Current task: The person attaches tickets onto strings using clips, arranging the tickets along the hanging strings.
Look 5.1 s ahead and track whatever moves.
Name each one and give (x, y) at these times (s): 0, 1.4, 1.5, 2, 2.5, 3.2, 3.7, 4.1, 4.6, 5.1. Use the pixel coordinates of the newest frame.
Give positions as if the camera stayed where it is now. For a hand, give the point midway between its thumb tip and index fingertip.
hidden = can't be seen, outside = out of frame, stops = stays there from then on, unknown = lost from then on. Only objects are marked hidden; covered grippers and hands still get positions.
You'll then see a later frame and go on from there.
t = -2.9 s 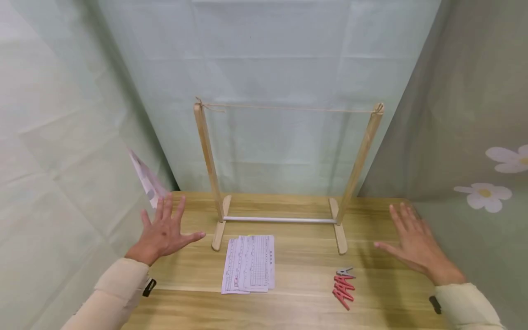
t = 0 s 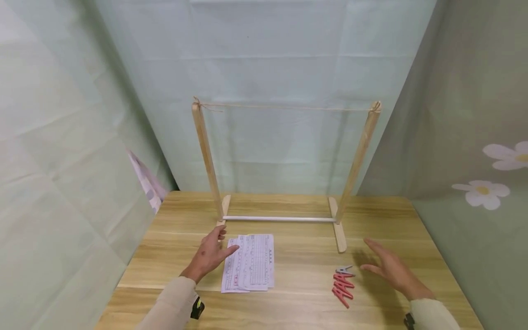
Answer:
white paper ticket: (262, 259) (262, 259) (262, 259) (262, 259) (262, 260) (261, 259) (259, 257) (259, 254) (256, 247) (250, 236)
gray clothespin: (345, 270) (345, 270) (345, 270) (345, 270) (345, 270) (345, 269) (347, 265) (346, 257) (344, 246) (341, 236)
left hand: (223, 238) (237, 248) (238, 248) (240, 248) (242, 248) (242, 248) (239, 245) (240, 243) (236, 237) (230, 225)
right hand: (355, 254) (346, 264) (346, 264) (343, 268) (342, 269) (342, 268) (346, 263) (345, 255) (344, 245) (341, 237)

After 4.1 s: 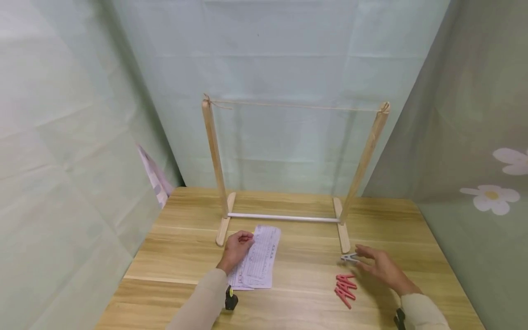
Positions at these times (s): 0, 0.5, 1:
white paper ticket: (263, 251) (260, 245) (255, 233)
gray clothespin: (350, 258) (348, 246) (345, 237)
left hand: (244, 240) (240, 234) (235, 222)
right hand: (348, 255) (348, 245) (345, 237)

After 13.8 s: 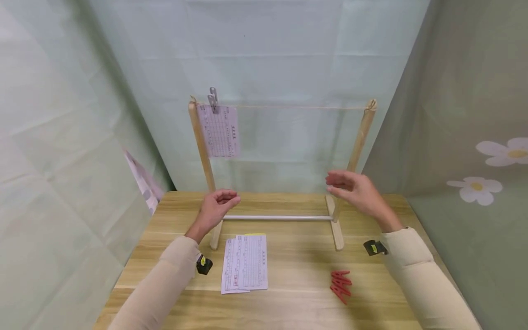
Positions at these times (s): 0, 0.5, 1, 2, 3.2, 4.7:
left hand: (229, 197) (234, 212) (232, 224) (233, 240) (235, 243) (233, 239)
right hand: (319, 182) (326, 196) (329, 211) (335, 234) (335, 268) (336, 273)

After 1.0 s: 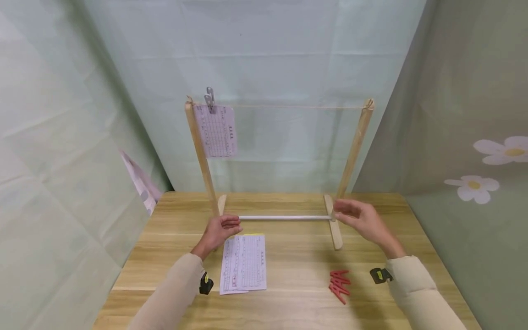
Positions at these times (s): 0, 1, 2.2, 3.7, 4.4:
left hand: (231, 225) (231, 240) (233, 243) (231, 239) (233, 236)
right hand: (327, 210) (333, 234) (334, 268) stops

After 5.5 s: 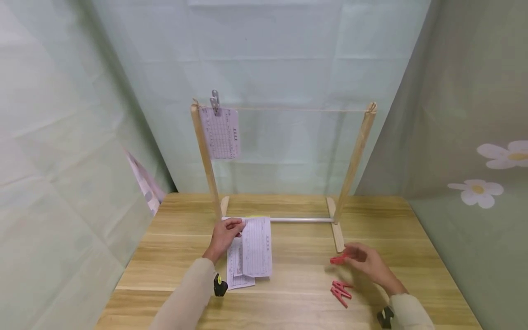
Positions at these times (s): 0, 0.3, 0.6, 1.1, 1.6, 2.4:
paper ticket with yellow edge: (257, 247) (257, 244) (260, 241) (260, 228) (260, 217) (261, 199)
red clothespin: (339, 259) (339, 255) (338, 250) (338, 235) (337, 224) (332, 203)
left hand: (235, 224) (234, 221) (239, 217) (238, 204) (238, 192) (238, 174)
right hand: (336, 255) (336, 250) (335, 245) (333, 229) (333, 218) (327, 198)

